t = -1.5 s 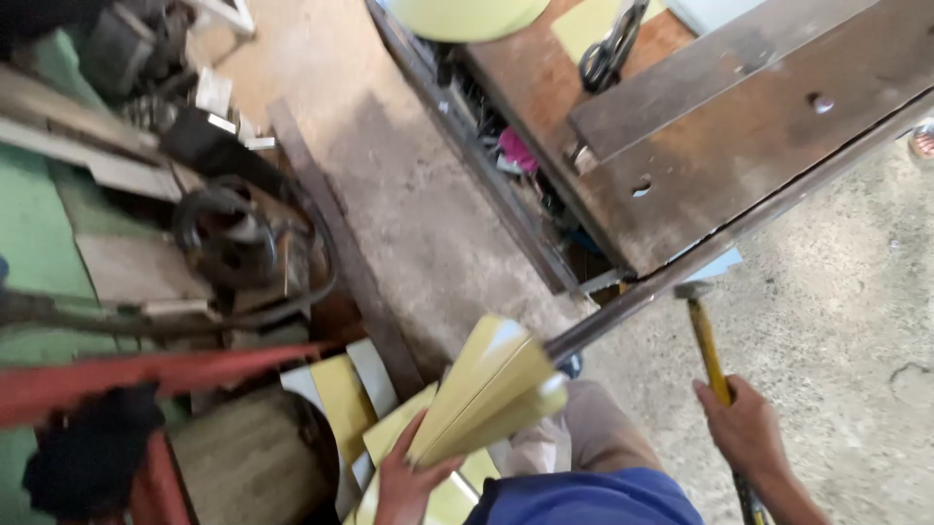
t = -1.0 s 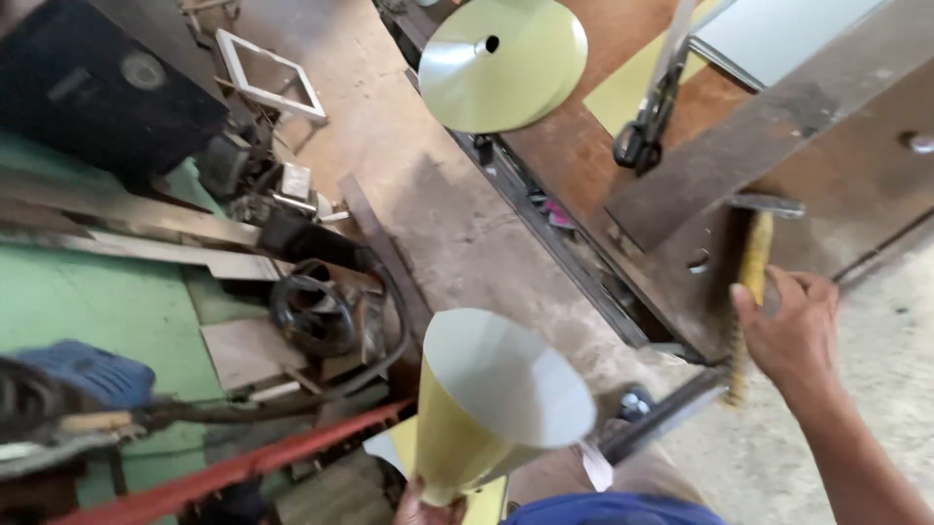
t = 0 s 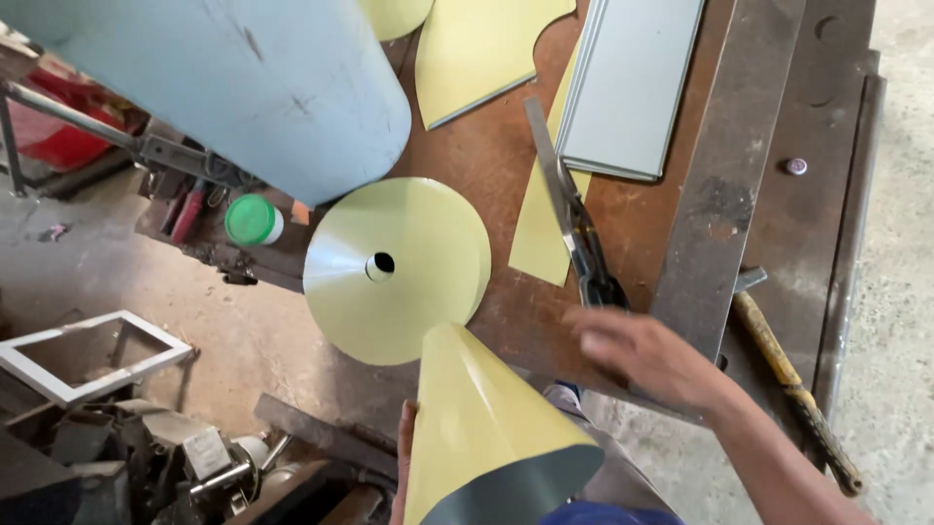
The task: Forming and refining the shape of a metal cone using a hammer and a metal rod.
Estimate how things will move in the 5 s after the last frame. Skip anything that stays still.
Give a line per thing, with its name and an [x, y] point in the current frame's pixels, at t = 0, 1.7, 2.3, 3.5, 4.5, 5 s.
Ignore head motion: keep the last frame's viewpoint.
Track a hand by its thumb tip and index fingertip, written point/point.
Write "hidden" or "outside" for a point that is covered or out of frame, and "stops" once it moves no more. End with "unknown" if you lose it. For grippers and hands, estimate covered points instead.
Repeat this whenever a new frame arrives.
yellow sheet-metal cone: [482, 430] [648, 264] [652, 265] [656, 232] [480, 252] [516, 413]
yellow-handled hammer: [785, 372] [785, 372] [785, 372] [785, 372] [748, 343] [778, 350]
black tin snips: [588, 248] [618, 424] [620, 418] [622, 418] [588, 203] [588, 203]
left hand: [403, 403]/[445, 391] [671, 232]/[680, 222] [674, 234]/[688, 225] [673, 239]/[682, 178] [455, 197]/[517, 190] [476, 414]/[529, 402]
right hand: [592, 348]/[573, 317] outside/[629, 502] [670, 510]/[657, 494] outside/[674, 512] [730, 314]/[760, 311] [787, 368]/[801, 384]

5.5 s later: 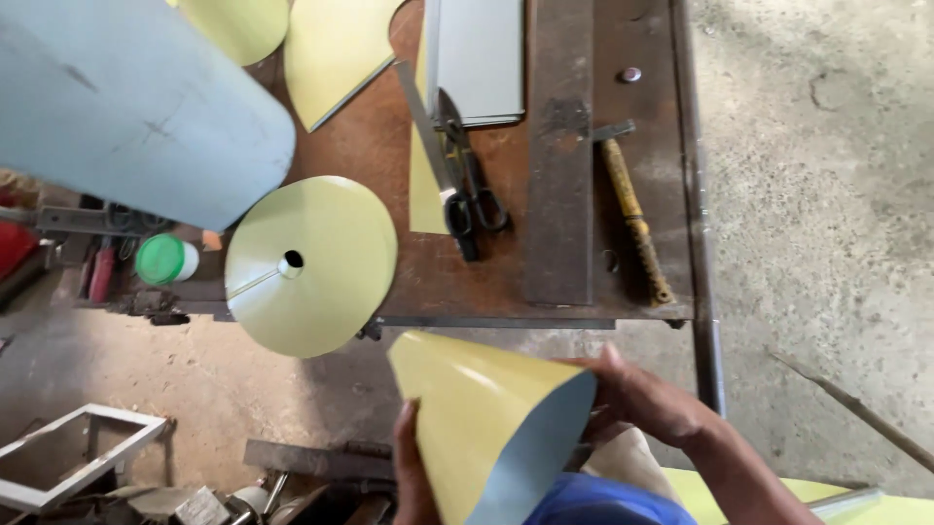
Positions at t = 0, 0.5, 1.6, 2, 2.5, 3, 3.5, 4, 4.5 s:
yellow sheet-metal cone: [489, 423] [432, 419] [470, 373] [592, 460] [644, 475] [707, 474] [690, 394] [668, 394] [673, 402]
flat metal bar with black handle: [435, 153] [435, 153] [640, 203] [926, 350] [912, 397] [826, 398] [715, 435] [735, 411] [709, 397]
left hand: [407, 406]/[436, 392] [411, 428]/[369, 388] [474, 424]/[474, 330] [603, 475]/[634, 426] [660, 482]/[651, 433] [724, 466]/[699, 416] [695, 368]/[670, 337] [665, 346]/[661, 333] [666, 348]/[663, 331]
right hand: [620, 336]/[551, 377] [492, 260]/[501, 252] [615, 296]/[628, 296] [864, 469]/[863, 506] [858, 491]/[856, 521] [786, 481]/[777, 513] outside [721, 516]/outside [709, 497]/[713, 507]

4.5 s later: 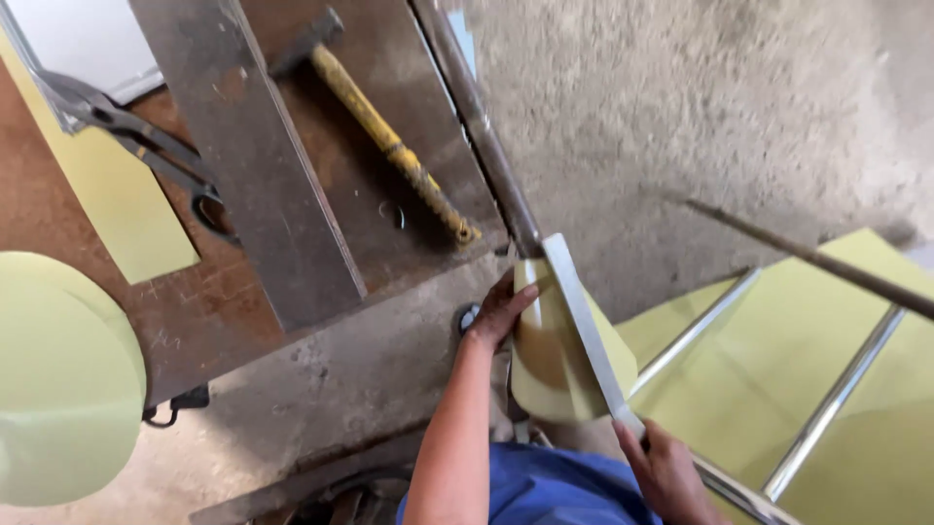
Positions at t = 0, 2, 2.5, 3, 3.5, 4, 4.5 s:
yellow sheet-metal cone: [563, 343] [570, 356] [573, 354] [569, 338] [572, 359] [569, 359] [566, 352]
flat metal bar with black handle: [590, 332] [591, 344] [594, 348] [609, 308] [598, 329] [593, 330] [590, 330]
left hand: [537, 290]/[537, 264] [530, 397]/[526, 355] [551, 379]/[541, 344] [523, 378]/[518, 337] [532, 405]/[525, 353] [534, 395]/[529, 353] [526, 395]/[523, 349]
right hand: [622, 429]/[632, 430] [612, 428]/[624, 418] [546, 385]/[551, 359] [617, 400]/[620, 395] [612, 406]/[626, 402] [608, 410]/[624, 411] [605, 407]/[622, 407]

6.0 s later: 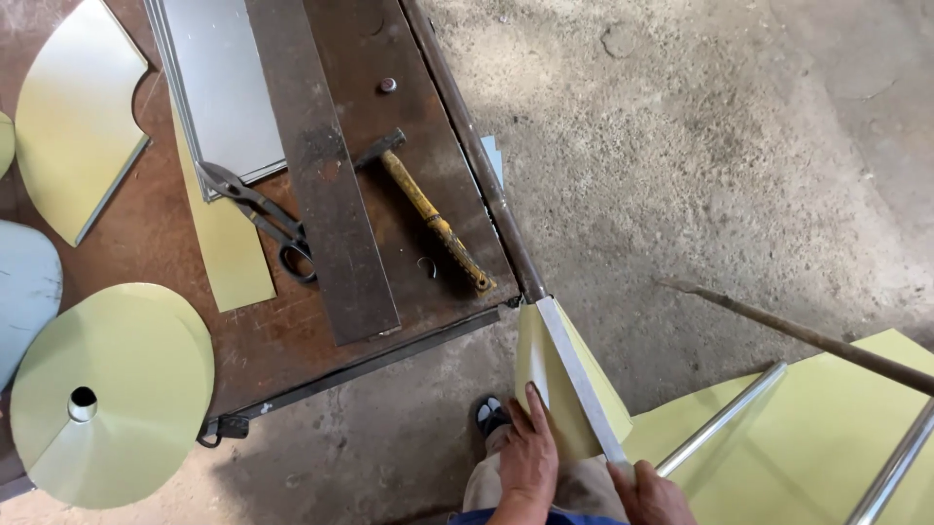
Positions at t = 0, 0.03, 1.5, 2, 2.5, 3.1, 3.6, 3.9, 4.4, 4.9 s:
flat metal bar with black handle: [581, 384] [580, 382] [601, 397] [644, 381] [580, 397] [601, 380] [581, 375] [572, 385] [582, 373] [582, 382]
left hand: [536, 433]/[523, 389] [536, 432]/[523, 389] [556, 438]/[533, 396] [539, 437]/[523, 397] [541, 440]/[527, 396] [535, 438]/[520, 396] [520, 437]/[507, 395] [530, 432]/[512, 394] [527, 445]/[511, 401] [531, 434]/[511, 396]

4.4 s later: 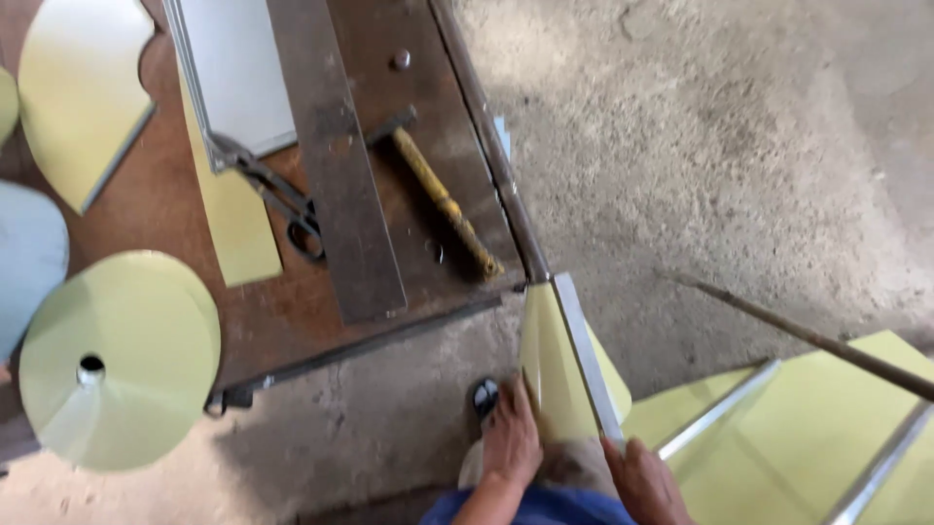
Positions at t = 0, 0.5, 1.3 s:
flat metal bar with black handle: [588, 362] [588, 371] [595, 384]

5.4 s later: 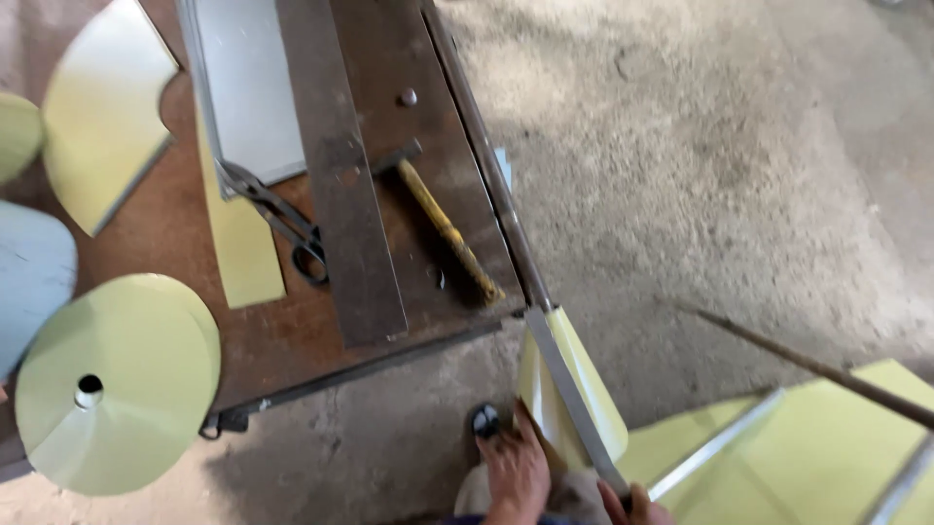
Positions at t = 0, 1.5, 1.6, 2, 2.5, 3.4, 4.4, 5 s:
flat metal bar with black handle: [574, 401] [584, 388] [583, 384] [572, 389] [586, 385] [575, 405] [578, 393] [578, 406]
right hand: [599, 492]/[624, 497] [613, 480]/[633, 472] [616, 479]/[635, 472] [601, 480]/[620, 479] [617, 481]/[636, 487] [605, 491]/[625, 486] [607, 482]/[624, 488] [602, 481]/[625, 495]

